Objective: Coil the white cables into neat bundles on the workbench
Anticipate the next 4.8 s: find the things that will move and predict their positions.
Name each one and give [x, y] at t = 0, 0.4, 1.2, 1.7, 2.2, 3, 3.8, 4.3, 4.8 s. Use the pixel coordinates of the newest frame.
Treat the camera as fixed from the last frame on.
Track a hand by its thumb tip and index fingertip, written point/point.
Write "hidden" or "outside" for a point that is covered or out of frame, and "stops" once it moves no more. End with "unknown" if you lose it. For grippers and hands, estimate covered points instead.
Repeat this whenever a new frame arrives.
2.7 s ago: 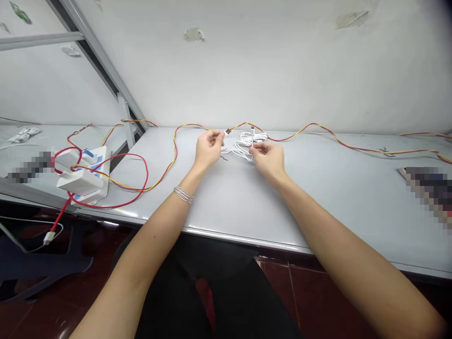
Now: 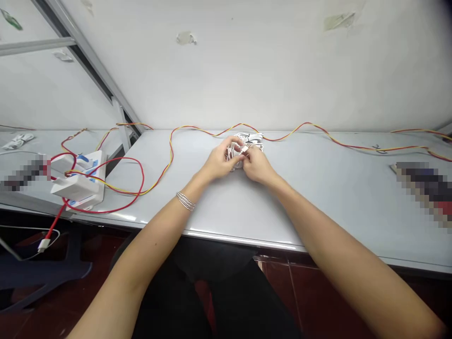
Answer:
white USB cable: [235, 153] [229, 150] [241, 159] [243, 161] [241, 154] [242, 164] [236, 147] [238, 151] [242, 151]
left hand: [246, 160]/[241, 146] [240, 155]/[234, 155] [243, 158]/[240, 154] [242, 154]/[238, 156] [234, 145]/[233, 147] [235, 165]/[242, 166] [231, 139]/[225, 142] [235, 142]/[229, 145] [241, 150]/[236, 145]
right hand: [240, 162]/[238, 161] [236, 158]/[229, 155] [251, 143]/[254, 141] unknown

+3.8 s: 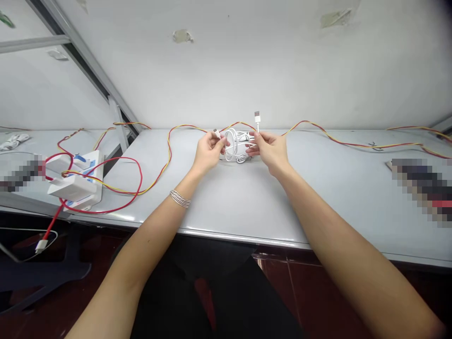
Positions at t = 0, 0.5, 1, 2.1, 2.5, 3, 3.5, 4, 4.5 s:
white USB cable: [234, 146] [235, 150] [239, 150] [241, 156] [237, 154] [237, 151] [241, 154] stops
left hand: [228, 138]/[223, 141] [232, 141]/[226, 143] [238, 148]/[233, 144] [247, 170]/[248, 159] [245, 156]/[241, 156] [242, 150]/[240, 154] [241, 151]/[241, 150] [236, 148]/[234, 150] [235, 148]/[232, 148]
right hand: [253, 134]/[247, 137] [247, 140]/[243, 142] [246, 144]/[247, 141] [248, 147]/[241, 151] [244, 146]/[238, 151] [244, 152]/[238, 154] [242, 153]/[239, 153] [243, 153]/[238, 149] [244, 152]/[238, 149]

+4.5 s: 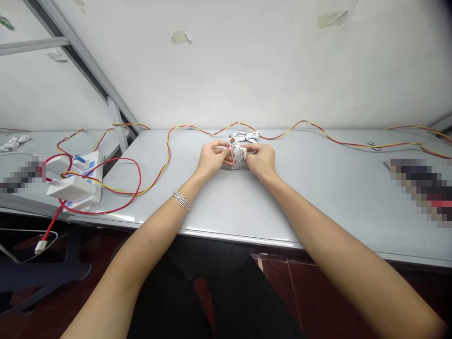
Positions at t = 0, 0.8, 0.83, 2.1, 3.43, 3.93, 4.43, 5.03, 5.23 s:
white USB cable: [238, 154] [237, 155] [237, 155] [238, 160] [229, 155] stops
right hand: [243, 152]/[237, 149] [248, 143]/[244, 139] [249, 143]/[243, 139] [245, 152]/[238, 149] [239, 150]/[238, 150] [240, 152]/[238, 153] [242, 156]/[239, 157] [242, 155]/[240, 150] [241, 154]/[240, 149]

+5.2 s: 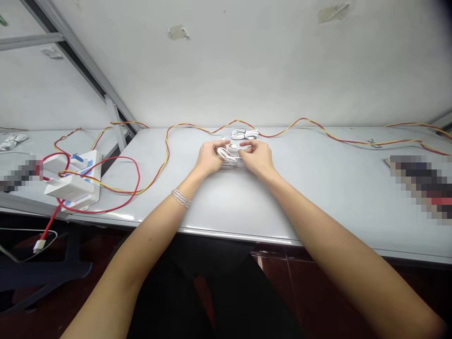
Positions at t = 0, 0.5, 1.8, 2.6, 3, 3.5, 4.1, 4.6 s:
left hand: [228, 155]/[232, 145] [226, 156]/[232, 137] [236, 157]/[233, 149] [230, 145]/[226, 125] [227, 132]/[227, 128] [228, 134]/[230, 132] [226, 156]/[236, 141] [234, 155]/[235, 145]

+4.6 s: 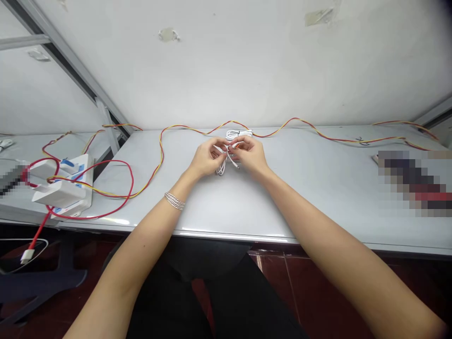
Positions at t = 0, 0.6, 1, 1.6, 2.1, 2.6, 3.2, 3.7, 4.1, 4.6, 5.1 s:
left hand: [228, 156]/[229, 146] [229, 160]/[232, 158] [229, 158]/[230, 156] [230, 154]/[227, 152] [233, 151]/[225, 151] [233, 150]/[226, 148] [231, 150]/[227, 150] [229, 148]/[225, 150] [228, 149]/[224, 152] [231, 149]/[225, 152] [225, 145]/[218, 141]

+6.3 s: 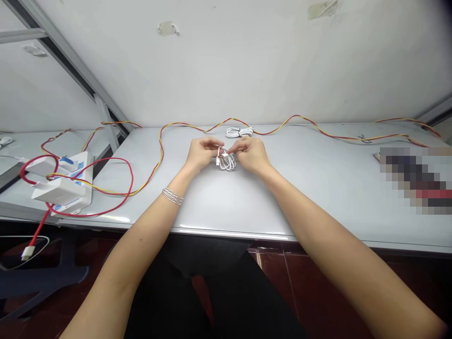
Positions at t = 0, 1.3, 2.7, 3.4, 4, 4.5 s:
white USB cable: [226, 160] [229, 159] [226, 161] [225, 161] [234, 166] [234, 154]
left hand: [225, 152]/[223, 146] [227, 151]/[223, 144] [225, 143]/[220, 146] [218, 155]/[225, 152] [227, 170]/[242, 164] [227, 156]/[230, 154]
right hand: [239, 153]/[226, 152] [234, 148]/[232, 144] unknown

